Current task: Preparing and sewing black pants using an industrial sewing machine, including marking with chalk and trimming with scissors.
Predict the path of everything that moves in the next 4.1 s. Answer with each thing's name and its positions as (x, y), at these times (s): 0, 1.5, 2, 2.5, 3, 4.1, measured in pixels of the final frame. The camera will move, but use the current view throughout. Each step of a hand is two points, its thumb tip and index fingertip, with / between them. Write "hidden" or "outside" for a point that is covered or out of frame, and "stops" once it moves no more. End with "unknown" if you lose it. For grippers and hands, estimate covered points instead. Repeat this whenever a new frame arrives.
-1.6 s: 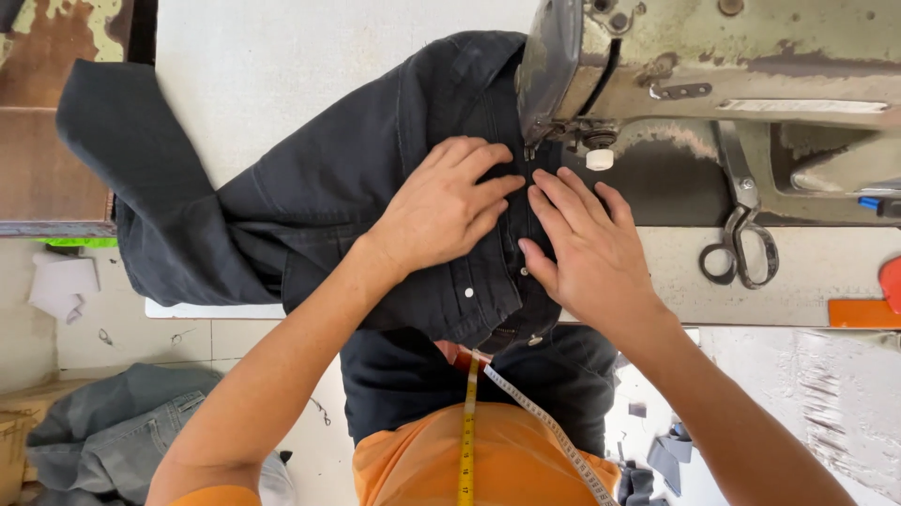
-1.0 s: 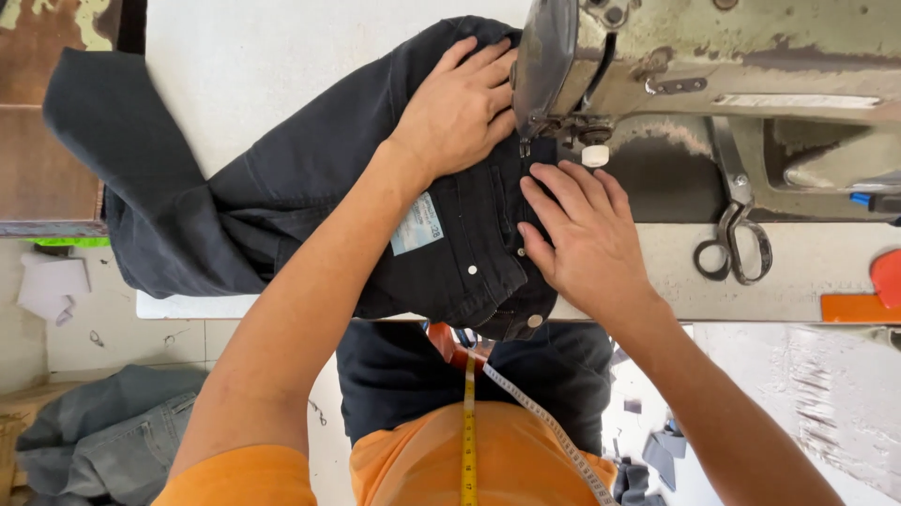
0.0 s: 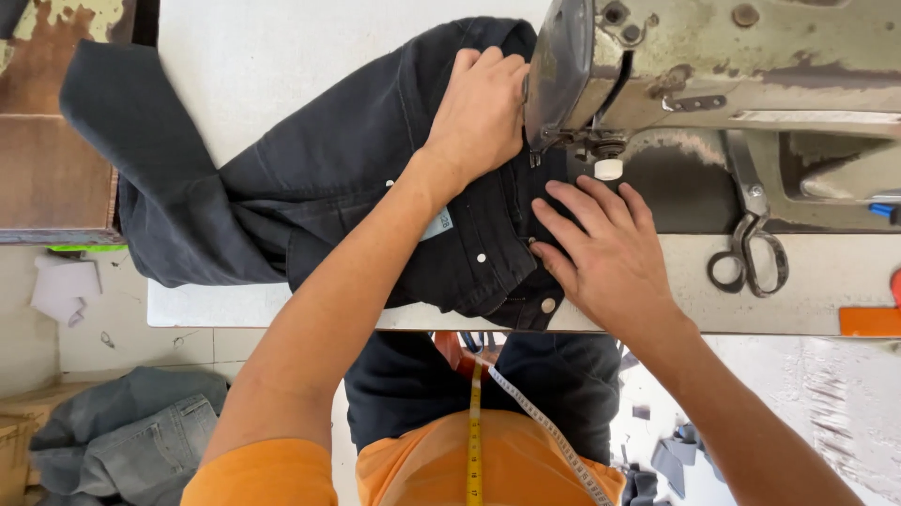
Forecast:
black pants: (345, 176) (340, 153) (330, 134) (317, 141) (251, 195) (250, 262)
left hand: (522, 89)/(524, 100) (525, 176)/(518, 116) (505, 75)/(496, 72) outside (353, 22)/(344, 17) (436, 158)/(442, 143)
right hand: (538, 243)/(537, 206) (828, 223)/(875, 192) unknown

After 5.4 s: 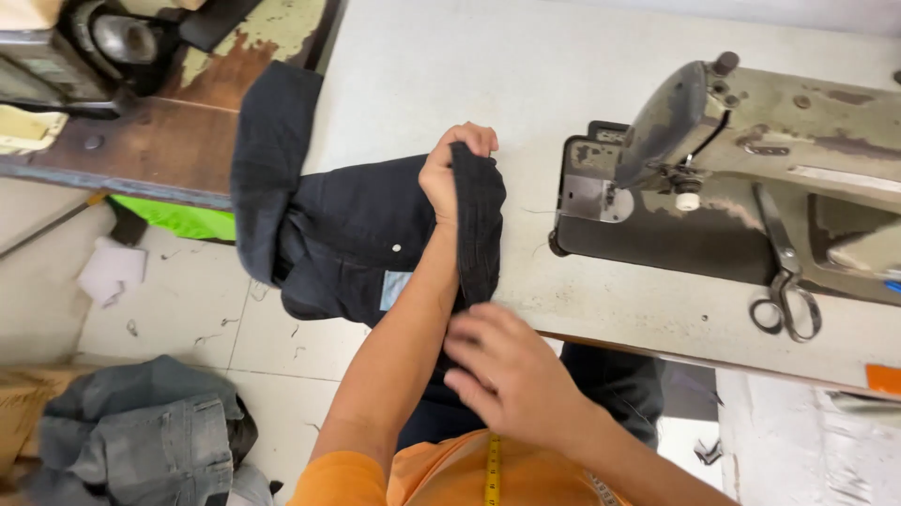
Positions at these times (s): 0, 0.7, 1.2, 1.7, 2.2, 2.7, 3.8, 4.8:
black pants: (373, 232) (362, 233) (364, 234) (361, 232) (363, 233) (363, 235) (422, 241) (446, 212)
left hand: (463, 146)/(475, 156) (446, 163)/(446, 165) (454, 150)/(446, 169) (458, 145)/(447, 165) (457, 149)/(442, 168) (444, 154)/(446, 156) (571, 151)/(577, 149) (597, 245)/(601, 184)
right hand: (459, 361)/(459, 339) (482, 226)/(477, 212) (534, 228)/(523, 253) (473, 277)/(468, 263) (518, 269)/(503, 283) (490, 234)/(482, 238) (558, 357)/(564, 372) (619, 214)/(621, 210)

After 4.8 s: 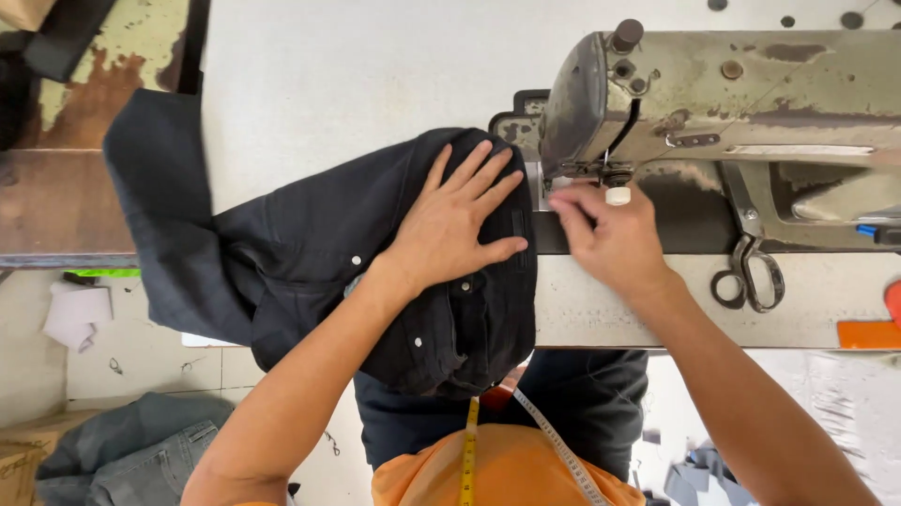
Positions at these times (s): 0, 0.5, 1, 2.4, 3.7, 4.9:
black pants: (345, 246) (355, 230) (370, 260) (396, 233) (351, 244) (351, 244)
small black fabric belt loop: hidden hidden hidden hidden (839, 340) (584, 373)
left hand: (527, 246)/(522, 174) (526, 262)/(525, 222) (447, 233)/(429, 227) (527, 388)/(539, 343) (638, 406)/(647, 353) (568, 381)/(576, 384)
right hand: (551, 202)/(552, 197) (551, 346)/(557, 374) (512, 376)/(510, 378) outside (891, 352)/(858, 331) (613, 363)/(595, 363)

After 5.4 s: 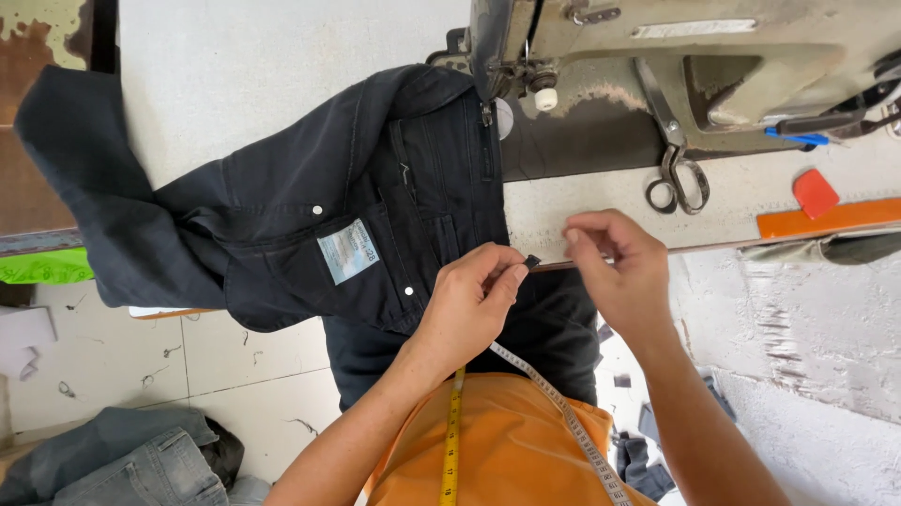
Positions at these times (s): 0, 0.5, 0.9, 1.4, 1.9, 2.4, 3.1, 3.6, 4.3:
small black fabric belt loop: (531, 261) (531, 268) (547, 294) (542, 275) (543, 274) (689, 276) (830, 381) (773, 360) (754, 358)
left hand: (520, 268)/(526, 270) (521, 272)/(534, 270) (532, 291)/(546, 293) (527, 280)/(542, 283) (526, 280)/(538, 281) (666, 278)/(678, 282) (811, 376)/(818, 377) (768, 362)/(771, 362) (751, 352)/(752, 347)
right hand: (572, 238)/(563, 229) (538, 272)/(533, 273) (559, 282)/(560, 288) (550, 278)/(548, 274) (594, 250)/(590, 263) (709, 285)/(695, 311) (838, 387)/(839, 387) (822, 380)/(810, 385) (786, 368)/(768, 355)

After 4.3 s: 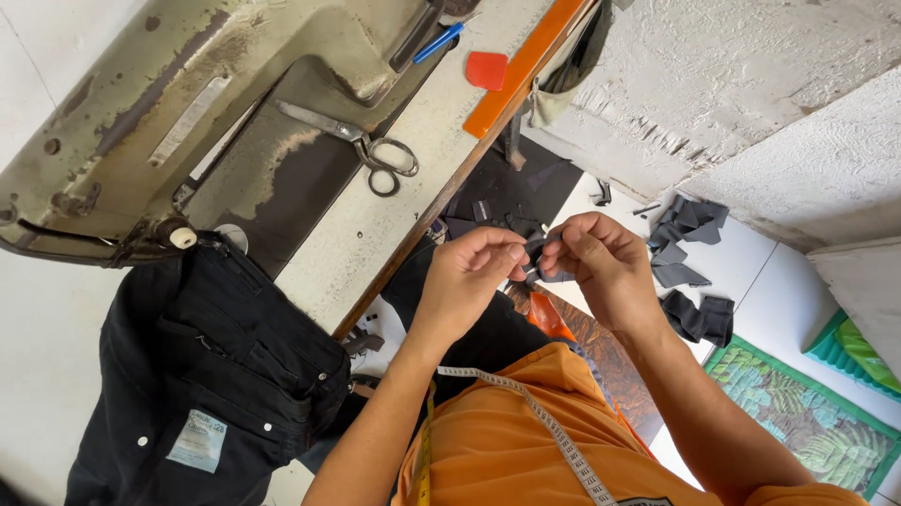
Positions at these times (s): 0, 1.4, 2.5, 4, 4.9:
black pants: (190, 401) (190, 401) (190, 401) (190, 401) (195, 427)
small black fabric belt loop: (536, 249) (517, 265) (494, 286) (355, 357) (245, 294)
left hand: (520, 252)/(525, 243) (489, 261)/(495, 259) (471, 282)/(480, 285) (329, 373)/(341, 359) (232, 293)/(242, 291)
right hand: (566, 233)/(553, 231) (518, 270)/(514, 270) (499, 294)/(493, 293) (377, 347)/(358, 324) (274, 335)/(256, 303)

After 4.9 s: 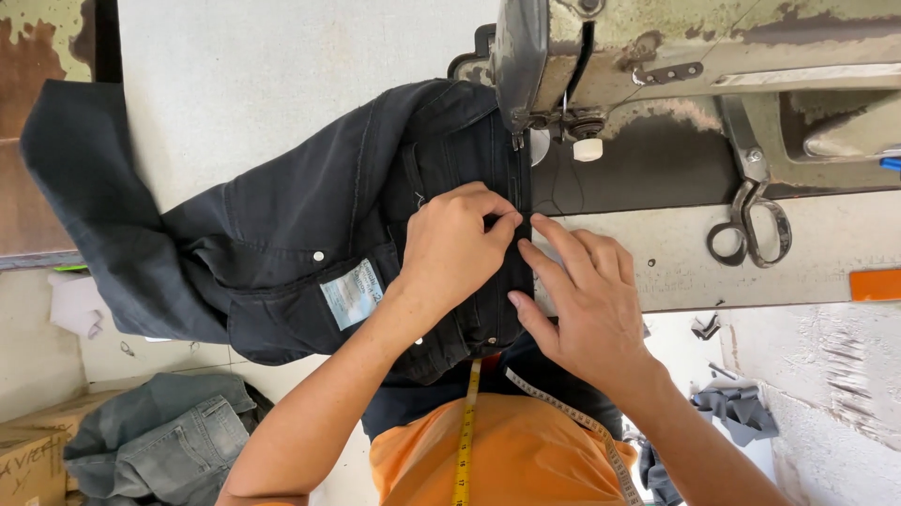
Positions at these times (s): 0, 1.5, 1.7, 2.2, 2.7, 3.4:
black pants: (310, 239) (306, 202) (304, 199) (303, 192) stops
left hand: (510, 212)/(513, 215) (506, 151)/(500, 153) (507, 151)/(501, 154) (503, 137)/(498, 151) (504, 142)/(498, 161) (499, 131)/(498, 147)
right hand: (512, 290)/(524, 244) (537, 92)/(544, 61) (543, 84)/(549, 58) (767, 144)/(775, 137) (877, 205)/outside (877, 203)/(880, 176)

